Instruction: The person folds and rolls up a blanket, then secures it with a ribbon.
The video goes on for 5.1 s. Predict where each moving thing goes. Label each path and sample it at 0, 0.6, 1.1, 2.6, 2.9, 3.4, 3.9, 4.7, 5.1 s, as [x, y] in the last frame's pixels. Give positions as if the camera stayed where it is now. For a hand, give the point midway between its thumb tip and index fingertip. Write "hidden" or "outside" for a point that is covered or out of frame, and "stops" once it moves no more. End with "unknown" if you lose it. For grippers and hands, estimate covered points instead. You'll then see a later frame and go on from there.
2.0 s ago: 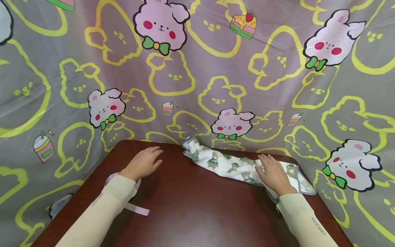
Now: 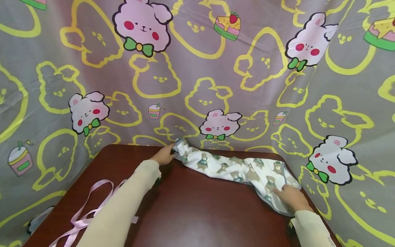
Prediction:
white bear-print blanket: [236, 169] [237, 170] [238, 169] [226, 172] [225, 172] [224, 170] [217, 172] [216, 183] [213, 174]
left hand: [175, 150] [179, 149] [181, 150] [162, 157] [160, 172] [150, 154] [136, 161] [140, 181] [128, 165]

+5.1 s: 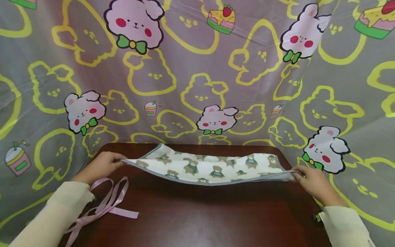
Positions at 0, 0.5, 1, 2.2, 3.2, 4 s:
white bear-print blanket: [210, 169] [209, 167] [203, 173] [200, 115] [197, 166] [197, 197]
left hand: [125, 163] [102, 150] [99, 142] [94, 64] [70, 136] [116, 161]
right hand: [293, 174] [311, 159] [300, 150] [303, 71] [318, 138] [275, 168]

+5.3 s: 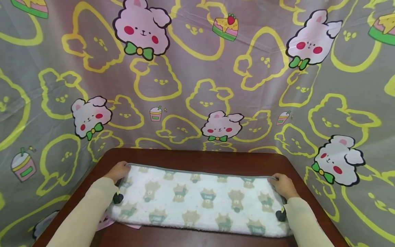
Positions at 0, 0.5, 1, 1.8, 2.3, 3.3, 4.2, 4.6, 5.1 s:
white bear-print blanket: [201, 201] [201, 201] [201, 201] [201, 201] [201, 202] [204, 200] [209, 197] stops
left hand: [128, 167] [127, 171] [127, 167] [121, 185] [118, 200] [122, 185] [131, 174] [131, 170] [131, 165]
right hand: [270, 181] [269, 182] [270, 179] [273, 179] [273, 180] [276, 181] [285, 190] [287, 192] [289, 198]

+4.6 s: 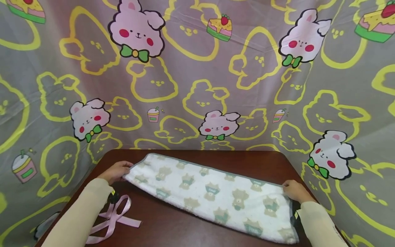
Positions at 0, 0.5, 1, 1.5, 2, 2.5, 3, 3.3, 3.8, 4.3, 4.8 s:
left hand: [130, 170] [130, 166] [127, 173] [123, 173] [134, 178] [170, 188] [197, 196] [206, 201] [218, 205] [235, 216] [257, 230]

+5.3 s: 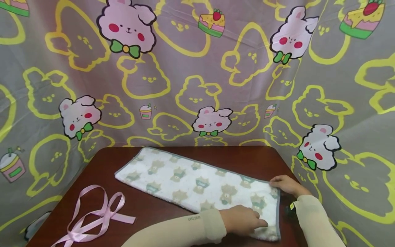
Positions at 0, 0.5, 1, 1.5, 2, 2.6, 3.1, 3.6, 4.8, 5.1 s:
white bear-print blanket: [199, 187] [199, 187] [200, 188] [199, 189] [199, 187] [200, 187] [201, 187] [202, 188] [220, 194] [219, 192]
left hand: [261, 231] [276, 246] [273, 241] [272, 235] [266, 221] [260, 209] [262, 205] [266, 205] [290, 204] [289, 196]
right hand: [270, 185] [270, 187] [271, 188] [272, 182] [274, 180] [269, 175] [271, 169] [274, 164] [290, 152] [288, 145]

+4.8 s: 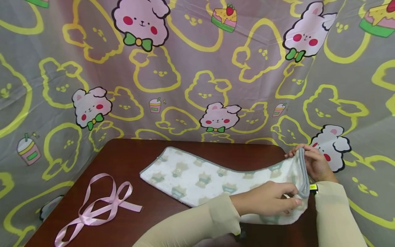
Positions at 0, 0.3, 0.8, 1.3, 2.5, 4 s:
white bear-print blanket: [227, 189] [226, 187] [227, 198] [219, 196] [206, 183] [183, 179]
left hand: [298, 203] [296, 195] [271, 176] [240, 167] [183, 163] [152, 165]
right hand: [298, 152] [297, 145] [278, 130] [253, 125] [208, 127] [181, 133]

